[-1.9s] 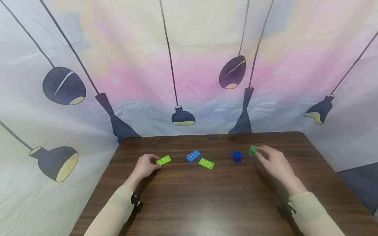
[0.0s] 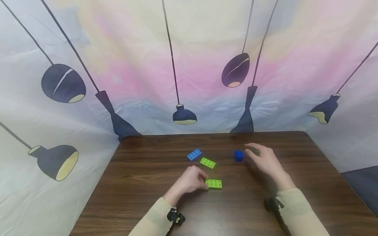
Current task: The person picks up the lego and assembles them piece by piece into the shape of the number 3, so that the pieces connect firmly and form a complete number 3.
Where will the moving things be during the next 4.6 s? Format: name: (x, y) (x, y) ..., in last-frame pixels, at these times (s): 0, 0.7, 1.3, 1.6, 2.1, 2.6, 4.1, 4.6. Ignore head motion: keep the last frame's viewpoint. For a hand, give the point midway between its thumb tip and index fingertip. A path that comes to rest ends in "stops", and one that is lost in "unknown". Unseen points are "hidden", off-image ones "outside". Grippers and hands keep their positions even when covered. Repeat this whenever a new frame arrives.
right hand: (242, 147) (237, 151) (236, 154) (236, 155) (236, 156) (238, 157) stops

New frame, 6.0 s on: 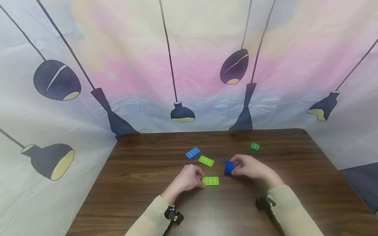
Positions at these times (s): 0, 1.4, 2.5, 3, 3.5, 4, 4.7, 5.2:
dark blue square lego brick: (229, 168) (217, 176) stops
right hand: (227, 169) (214, 178) stops

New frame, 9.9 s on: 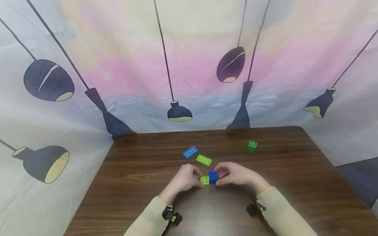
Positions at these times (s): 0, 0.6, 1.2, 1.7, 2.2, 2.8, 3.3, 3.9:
left hand: (198, 183) (198, 183) (198, 183) (198, 183) (198, 183) (198, 183) (198, 181) (192, 170)

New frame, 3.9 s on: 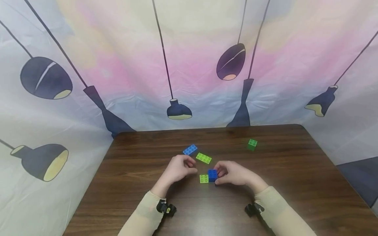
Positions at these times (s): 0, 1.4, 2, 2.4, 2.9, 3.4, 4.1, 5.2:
left hand: (191, 168) (184, 152) stops

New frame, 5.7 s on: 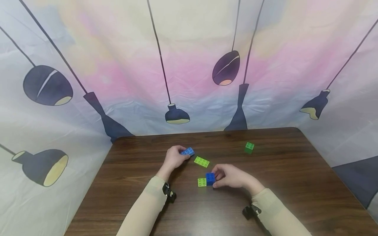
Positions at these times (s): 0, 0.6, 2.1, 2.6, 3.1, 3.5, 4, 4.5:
light blue flat lego plate: (187, 152) (185, 152) (191, 152) (196, 155) (199, 162) (202, 169) (204, 172) (204, 173)
left hand: (183, 153) (180, 153) (187, 153) (192, 157) (197, 163) (200, 170) (202, 173) (203, 175)

